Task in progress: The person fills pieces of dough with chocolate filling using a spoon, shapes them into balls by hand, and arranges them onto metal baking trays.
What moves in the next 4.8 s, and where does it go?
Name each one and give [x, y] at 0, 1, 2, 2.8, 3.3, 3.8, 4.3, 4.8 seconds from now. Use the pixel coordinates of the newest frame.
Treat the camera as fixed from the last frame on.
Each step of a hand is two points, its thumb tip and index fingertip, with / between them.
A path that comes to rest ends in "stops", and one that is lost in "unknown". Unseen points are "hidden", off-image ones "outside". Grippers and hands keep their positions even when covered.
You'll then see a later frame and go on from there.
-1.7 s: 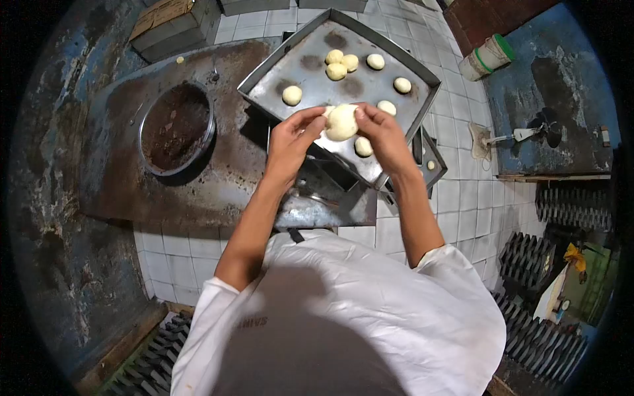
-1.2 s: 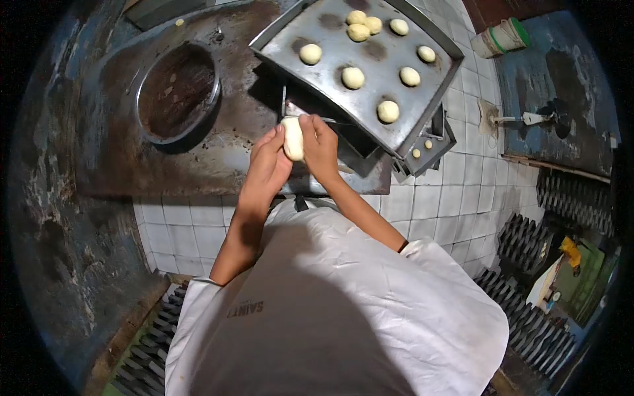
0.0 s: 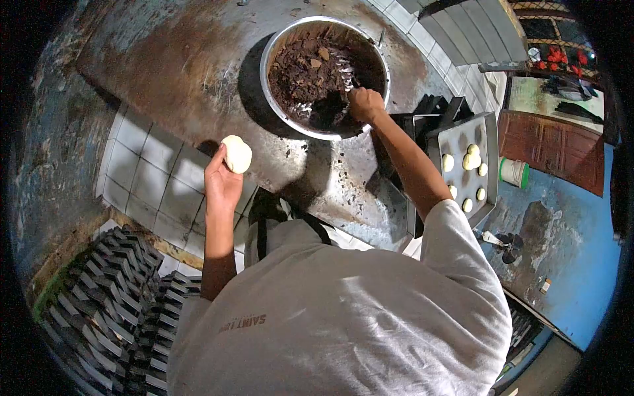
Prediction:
pale dough ball: [236, 154] [413, 217] [425, 235] [415, 244] [396, 230] [407, 246] [428, 233] [453, 196]
metal spoon: [349, 96] [388, 220] hidden [391, 231] stops
left hand: [221, 146]/[228, 139] [416, 212]/[431, 211] [429, 243]/[428, 226] [436, 254]/[439, 248] [401, 242]/[407, 227] [422, 254]/[428, 254] [452, 230]/[446, 239] [448, 236]/[446, 224]
right hand: [350, 97]/[356, 102] [390, 229]/[388, 232] [431, 266]/[450, 253] [423, 266]/[431, 259] [410, 264]/[427, 250] [414, 265]/[418, 257] [440, 247]/[449, 242] [460, 212]/[460, 198]

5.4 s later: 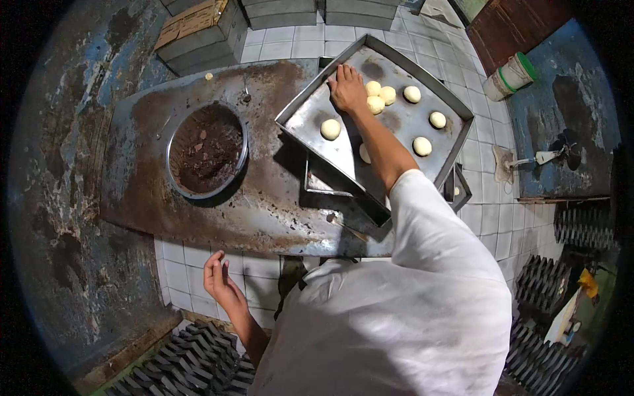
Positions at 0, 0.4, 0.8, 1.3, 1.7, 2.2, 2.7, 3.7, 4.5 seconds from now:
pale dough ball: [342, 111] [347, 90] stops
pale dough ball: [374, 104] [373, 103] [365, 170] [274, 224] [210, 232] [179, 235] [209, 200] [291, 234] [243, 229]
metal spoon: [346, 227] [346, 227] [341, 225] [335, 223] [285, 193] [230, 160] [220, 202] [333, 234] hidden
left hand: [214, 261]/[217, 255] [228, 235]/[232, 230] [364, 176]/[359, 164] [249, 213]/[266, 209] [191, 220]/[199, 218] [162, 230]/[168, 229] [184, 198]/[189, 192] [260, 232]/[283, 222] [229, 247]/[222, 229]
right hand: [330, 78]/[342, 64] [375, 113]/[375, 102] [383, 162]/[379, 160] [338, 227]/[343, 218] [264, 195]/[259, 185] [228, 160]/[231, 155] [223, 212]/[228, 209] [343, 237]/[344, 236] [239, 255]/[235, 242]

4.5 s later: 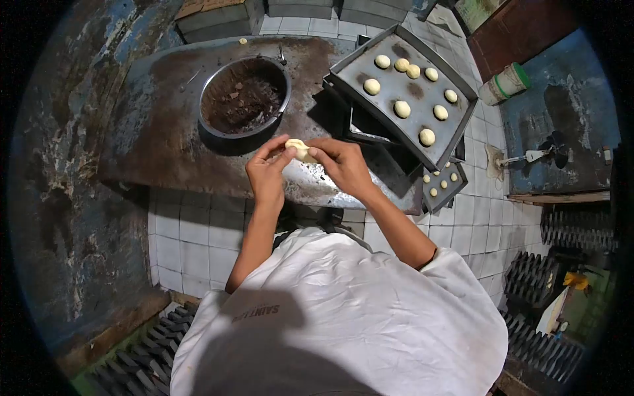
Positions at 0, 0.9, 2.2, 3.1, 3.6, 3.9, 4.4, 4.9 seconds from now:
pale dough ball: [300, 150] [272, 138] [330, 135] [417, 91] stops
pale dough ball: [413, 71] [413, 71] [413, 71] [413, 71] [411, 72] [433, 80] [369, 129] [263, 160]
metal spoon: hidden [372, 186] [372, 186] [372, 186] [372, 186] [372, 186] [366, 177] [360, 167]
left hand: [297, 154]/[290, 137] [233, 127]/[252, 123] [328, 106]/[340, 116] [292, 155]/[293, 151] [289, 151]/[290, 147] [361, 110]/[360, 108] [368, 115]/[373, 116] [254, 142]/[258, 142]
right hand: [313, 156]/[310, 144] [254, 140]/[255, 125] [339, 131]/[342, 121] [415, 77]/[421, 76] [417, 73]/[419, 66] [441, 78]/[435, 79] [382, 111]/[377, 121] [362, 179]/[363, 170]

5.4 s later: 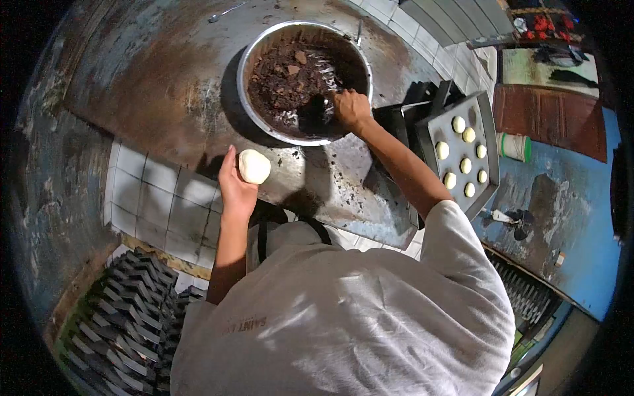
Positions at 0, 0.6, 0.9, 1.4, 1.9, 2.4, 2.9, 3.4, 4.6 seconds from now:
pale dough ball: [254, 166] [315, 151] [370, 184] [403, 228] [411, 233] [413, 240] [396, 224] [373, 207] hidden
metal spoon: [331, 102] [337, 149] [364, 200] hidden hidden hidden [382, 223] stops
left hand: [231, 148]/[241, 148] [299, 135]/[310, 132] [365, 169]/[377, 170] [419, 223]/[421, 220] [411, 254]/[418, 228] [420, 259]/[434, 243] [413, 233]/[417, 229] [383, 209]/[390, 204] [475, 220]/[464, 220]
right hand: [338, 101]/[337, 101] [355, 163]/[361, 163] [373, 206]/[374, 208] [424, 231]/[414, 215] [427, 251]/[432, 240] [433, 254]/[444, 245] [410, 252]/[424, 242] [391, 247]/[403, 236] [450, 222]/[443, 212]

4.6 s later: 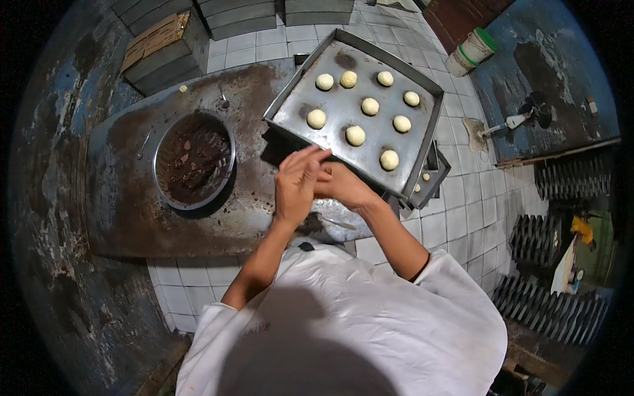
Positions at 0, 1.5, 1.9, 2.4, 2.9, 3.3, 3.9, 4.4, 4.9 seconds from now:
pale dough ball: [348, 79] [348, 79] [360, 85] [311, 183] [239, 222] [190, 225] [172, 239] [175, 245] [213, 230]
metal spoon: [336, 222] [336, 222] [336, 222] [336, 222] [331, 219] [327, 222] [223, 158] [224, 160] [232, 207]
left hand: [313, 161]/[328, 169] [211, 238]/[213, 234] [293, 135]/[292, 128] [302, 172]/[311, 168] [223, 207]/[231, 205] [171, 219]/[179, 214] [159, 240]/[163, 233] [161, 247]/[166, 240] [192, 230]/[199, 220]
right hand: [306, 184]/[303, 179] [344, 57]/[346, 45] [365, 81]/[364, 81] [324, 160]/[318, 166] [344, 225]/[349, 217] [329, 227]/[327, 219] [216, 166]/[213, 161] [212, 163]/[218, 162] [233, 218]/[235, 216]

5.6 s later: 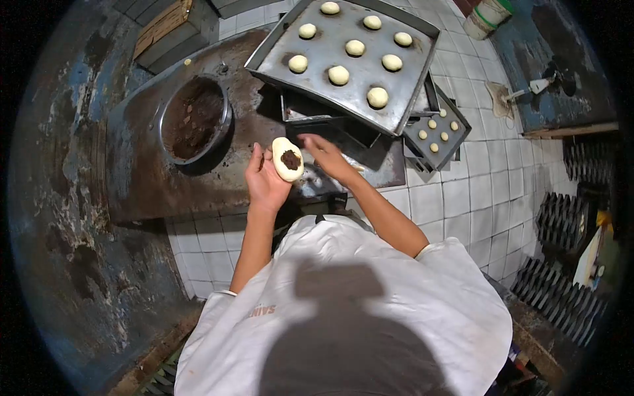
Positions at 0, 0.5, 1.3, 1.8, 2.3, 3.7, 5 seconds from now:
pale dough ball: [287, 159] [264, 152] [196, 159] [191, 170] [202, 167] [339, 31] [342, 27]
left hand: [255, 146]/[278, 139] [264, 163]/[260, 145] [192, 147]/[196, 142] [180, 163]/[188, 154] [193, 153]/[204, 150] [215, 172]/[219, 167] [206, 177]/[208, 173]
right hand: [307, 143]/[303, 141] [273, 160]/[268, 144] [200, 170]/[197, 154] [195, 170]/[198, 158] [201, 165]/[205, 158] [331, 22]/[340, 19] [342, 36]/[351, 18]

